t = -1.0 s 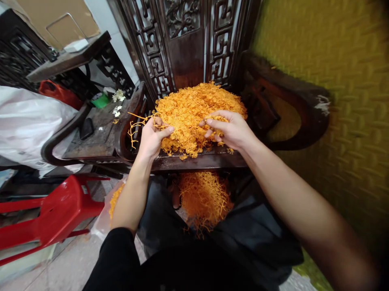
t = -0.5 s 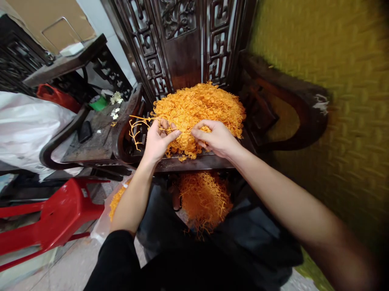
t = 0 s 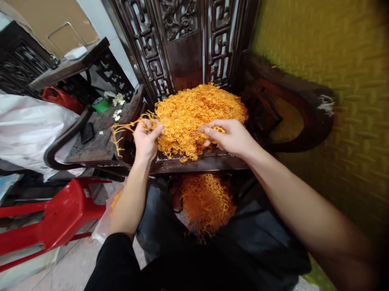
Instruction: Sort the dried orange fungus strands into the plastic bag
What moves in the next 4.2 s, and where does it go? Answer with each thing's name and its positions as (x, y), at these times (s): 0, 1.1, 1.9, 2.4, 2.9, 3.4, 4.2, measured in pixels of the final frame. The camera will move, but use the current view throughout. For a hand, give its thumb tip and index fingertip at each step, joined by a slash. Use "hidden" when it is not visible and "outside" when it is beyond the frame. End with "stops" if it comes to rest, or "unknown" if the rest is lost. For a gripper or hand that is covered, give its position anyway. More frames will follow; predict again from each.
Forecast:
bunch of long orange fungus stems: (129, 129) (128, 128) (133, 134) (144, 141) (131, 140) (134, 142) (139, 149)
handful of orange fungus tips: (218, 130) (194, 153) (187, 146) (194, 136) (184, 149) (209, 131) (192, 137)
left hand: (163, 124)/(147, 127) (157, 114)/(144, 125) (157, 119)/(147, 128) (173, 124)/(170, 121) (154, 117)/(153, 117) (170, 132)/(172, 120) (177, 126)/(173, 125)
right hand: (201, 129)/(199, 133) (182, 154)/(189, 160) (176, 144)/(184, 150) (178, 137)/(180, 130) (175, 156)/(182, 159) (197, 135)/(202, 128) (178, 138)/(178, 132)

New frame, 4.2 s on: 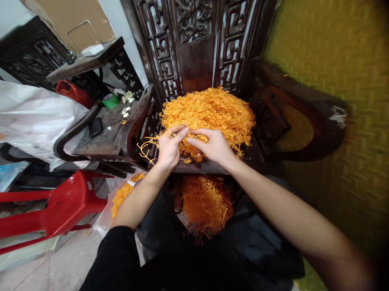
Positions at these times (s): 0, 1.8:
handful of orange fungus tips: (201, 139) (227, 139)
left hand: (188, 128)/(184, 127) (205, 206)/(202, 208)
right hand: (187, 140)/(187, 134) (218, 130)/(220, 131)

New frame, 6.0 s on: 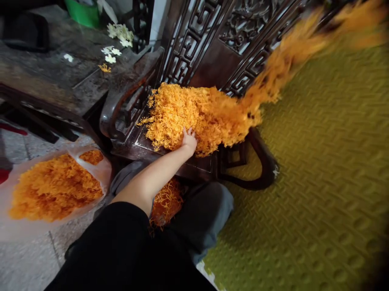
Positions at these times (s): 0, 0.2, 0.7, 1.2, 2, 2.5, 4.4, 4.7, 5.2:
pile of orange fungus strands: (194, 117) (189, 122) (206, 122) stops
small bunch of orange fungus stems: hidden hidden hidden (184, 107) (210, 151) (191, 157) (175, 149) (195, 143) (202, 152)
left hand: (195, 144)/(201, 142) (200, 151)/(206, 147) (198, 114)/(194, 106) (195, 83)/(196, 84) (229, 137)/(229, 113) (215, 144)/(209, 145) (198, 132)/(194, 133) (205, 122)/(200, 123) (217, 141)/(209, 134)

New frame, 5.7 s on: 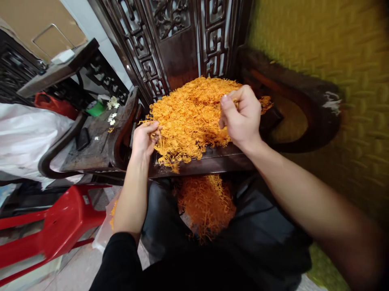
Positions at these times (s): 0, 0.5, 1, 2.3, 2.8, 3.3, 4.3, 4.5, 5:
small bunch of orange fungus stems: (155, 137) (185, 144) (149, 120) (176, 141) (183, 139) (185, 141) (169, 156) (164, 141) (172, 131)
small handful of orange fungus tips: hidden hidden hidden hidden hidden hidden hidden (219, 106) (198, 130)
left hand: (165, 124)/(163, 124) (186, 127)/(184, 130) (156, 116)/(154, 118) (187, 132)/(175, 122) (190, 132)/(177, 122) (194, 138)/(181, 124) (176, 144)/(175, 132) (173, 132)/(167, 126) (180, 128)/(170, 121)
right hand: (214, 105)/(209, 111) (185, 142)/(184, 130) (208, 110)/(211, 118) (185, 134)/(182, 116) (200, 112)/(192, 124) (191, 125)/(194, 129) (240, 78)/(235, 95) (216, 99)/(218, 108) (182, 131)/(186, 129)

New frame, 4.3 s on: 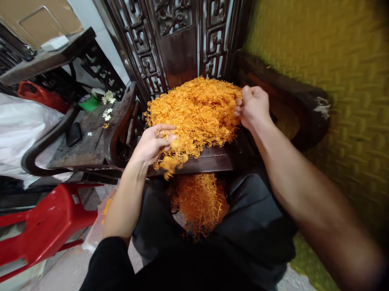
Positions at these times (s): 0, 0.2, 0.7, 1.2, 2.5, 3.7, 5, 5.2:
small bunch of orange fungus stems: (168, 152) (164, 137) (173, 127) (166, 135) (169, 141) (168, 131) (162, 131) (171, 141)
small handful of orange fungus tips: hidden (220, 104) (199, 126) (274, 83) (243, 94) (213, 118) (200, 143) (201, 141)
left hand: (177, 140)/(175, 128) (173, 129)/(167, 122) (181, 125)/(170, 117) (176, 130)/(166, 123) (180, 141)/(174, 127) (175, 128)/(164, 119) (170, 130)/(168, 134) (184, 143)/(188, 142)
right hand: (240, 78)/(234, 94) (219, 96)/(219, 105) (183, 127)/(186, 125) (259, 66)/(238, 81) (221, 89)/(226, 96) (201, 114)/(202, 112) (190, 148)/(198, 152) (189, 148)/(200, 151)

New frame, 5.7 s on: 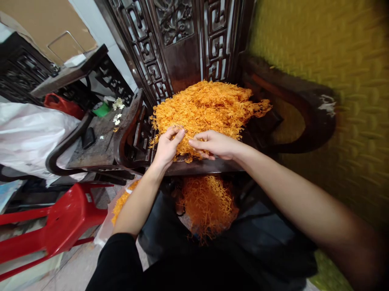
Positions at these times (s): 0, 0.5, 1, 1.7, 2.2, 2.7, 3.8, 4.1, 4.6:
small bunch of orange fungus stems: (173, 136) (164, 129) (160, 120) (165, 135) (167, 132) (172, 135) (179, 141) (173, 135) (166, 130)
small handful of orange fungus tips: (201, 142) (187, 142) (189, 148) (209, 135) (207, 135) (199, 141) (207, 133) (235, 108) (204, 140)
left hand: (185, 130)/(184, 135) (172, 119)/(172, 127) (164, 115)/(163, 119) (164, 123)/(164, 130) (164, 123)/(165, 127) (169, 121)/(173, 121) (194, 144)/(180, 133) (189, 138)/(176, 130) (182, 126)/(170, 127)
right hand: (185, 144)/(199, 151) (174, 135)/(186, 144) (176, 153)/(178, 162) (201, 123)/(203, 131) (187, 136)/(185, 129) (186, 142)/(188, 146) (190, 130)/(194, 134) (228, 96)/(230, 100) (190, 138)/(194, 141)

